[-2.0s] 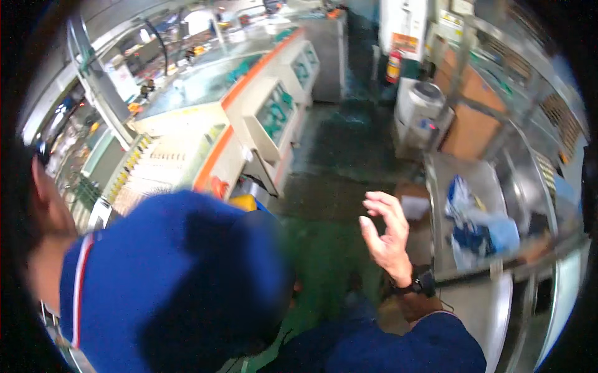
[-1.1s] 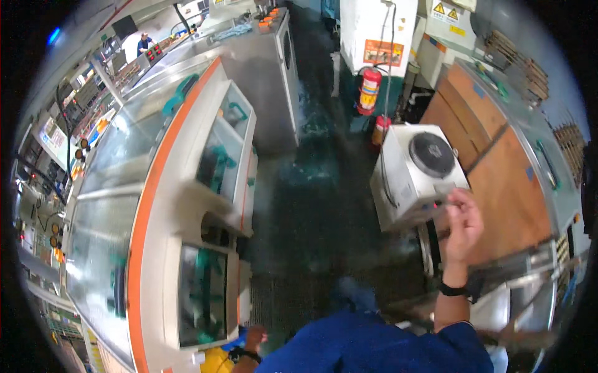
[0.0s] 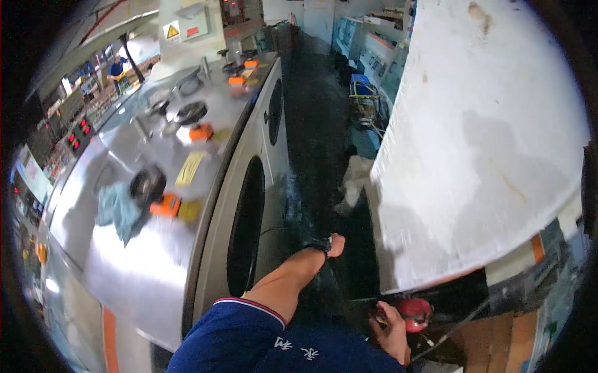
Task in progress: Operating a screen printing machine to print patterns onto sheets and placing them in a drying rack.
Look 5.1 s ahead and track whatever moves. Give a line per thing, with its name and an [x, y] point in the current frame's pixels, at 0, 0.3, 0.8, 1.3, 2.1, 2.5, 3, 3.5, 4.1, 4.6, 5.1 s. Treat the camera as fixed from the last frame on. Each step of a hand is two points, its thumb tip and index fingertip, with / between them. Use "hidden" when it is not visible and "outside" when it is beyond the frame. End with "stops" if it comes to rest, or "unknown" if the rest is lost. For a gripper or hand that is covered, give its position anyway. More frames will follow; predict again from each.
white metal door: [319, 22] [319, 22] [319, 22] [319, 22] [319, 22] [319, 22] [319, 22] [319, 22] [319, 22] [325, 12] [316, 13]
left hand: [320, 245]/[315, 247] [336, 195]/[332, 195] [339, 133]/[339, 135] [293, 101]/[292, 101] [293, 79]/[293, 81] [295, 76]/[296, 78] [308, 47]/[308, 48] [302, 47]/[302, 47] [320, 35]/[320, 36] [328, 25]/[327, 25] [328, 26]/[327, 26]
right hand: [360, 324]/[369, 304] [377, 243]/[381, 235] [349, 178]/[353, 180] [338, 71]/[339, 70] [331, 40]/[330, 41] [334, 37]/[334, 38] [330, 32]/[330, 33] [326, 25]/[326, 25] [333, 23]/[334, 22] [340, 24]/[341, 24] [341, 23]/[342, 24]

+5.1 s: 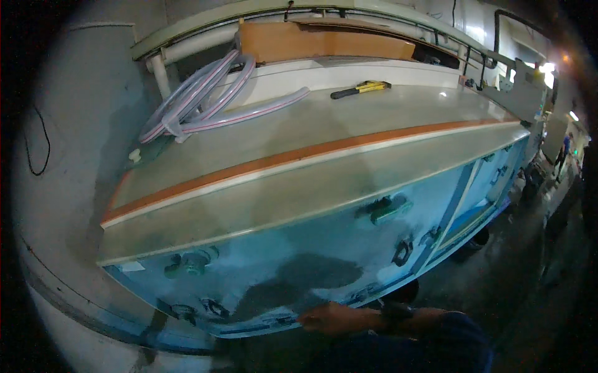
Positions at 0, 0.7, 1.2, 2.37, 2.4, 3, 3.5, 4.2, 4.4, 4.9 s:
right hand: [309, 328]/[300, 320] outside unknown

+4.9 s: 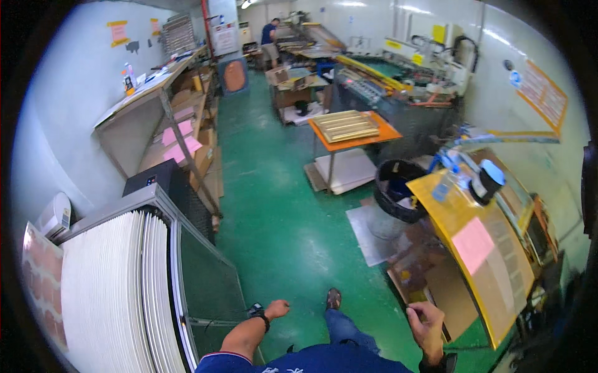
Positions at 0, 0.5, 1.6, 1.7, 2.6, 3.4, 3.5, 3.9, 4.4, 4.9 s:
left hand: [291, 309]/[291, 306] [257, 284]/[257, 288] [225, 144]/[225, 147] [224, 141]/[223, 144] [230, 99]/[230, 100] [262, 64]/[262, 66] [265, 63]/[265, 65] [267, 55]/[268, 56] [249, 59]/[249, 61] [237, 62]/[237, 62]
right hand: [413, 311]/[416, 307] [315, 147]/[313, 143] [252, 71]/[252, 70] [252, 71]/[252, 70] [262, 54]/[262, 54] [273, 44]/[273, 44] [273, 45]/[273, 44] [273, 43]/[274, 43] [260, 42]/[259, 41] [250, 42]/[250, 42]

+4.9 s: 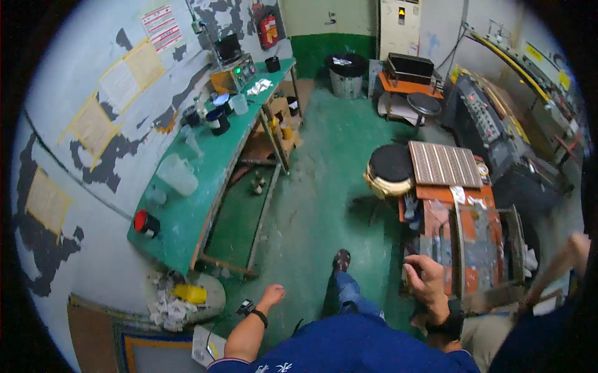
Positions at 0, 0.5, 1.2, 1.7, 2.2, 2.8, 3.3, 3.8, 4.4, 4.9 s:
left hand: [283, 290]/[284, 293] [275, 237]/[276, 241] [322, 114]/[323, 115] [374, 103]/[372, 105] [412, 113]/[413, 115] [463, 93]/[464, 95] [484, 83]/[489, 82] [483, 69]/[488, 69] [464, 79]/[465, 81] [442, 84]/[443, 88]
right hand: [407, 266]/[410, 260] [361, 121]/[362, 117] [390, 82]/[392, 82] [425, 83]/[428, 85] [461, 103]/[464, 105] [497, 111]/[498, 113] [496, 101]/[497, 101] unknown

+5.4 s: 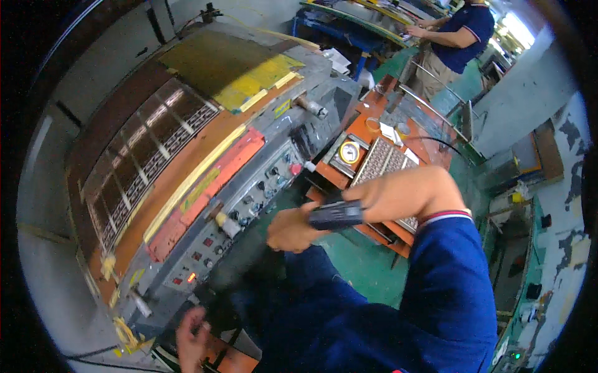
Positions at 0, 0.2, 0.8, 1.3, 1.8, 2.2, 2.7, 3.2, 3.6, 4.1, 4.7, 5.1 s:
left hand: [208, 329]/[200, 313] [224, 325]/[219, 301] [366, 280]/[372, 267] [404, 279]/[431, 254] outside/[299, 331] [241, 310]/[239, 267] [116, 262]/[109, 245] [125, 239]/[117, 229] [119, 250]/[112, 241] [118, 258]/[110, 248] [118, 254]/[111, 245] [117, 262]/[110, 252]
right hand: [288, 258]/[280, 248] [277, 268]/[266, 279] [246, 325]/[240, 320] [251, 333]/[250, 321] [314, 370]/[317, 347] [243, 252]/[232, 241] [248, 100]/[247, 99] [255, 53]/[258, 60] [255, 71]/[253, 70] [226, 78]/[231, 76] [240, 82]/[237, 83] [233, 91]/[232, 88]

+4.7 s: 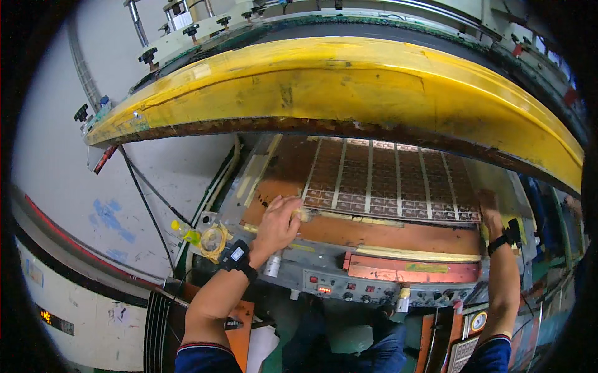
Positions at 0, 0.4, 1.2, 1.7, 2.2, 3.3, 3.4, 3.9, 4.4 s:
left hand: [297, 214]/[300, 202] [289, 218]/[292, 205] [246, 217]/[257, 191] [170, 79]/[188, 95] [223, 189]/[235, 202] [216, 213]/[232, 220] [217, 214]/[233, 221] [219, 217]/[234, 222] [224, 221]/[238, 227]

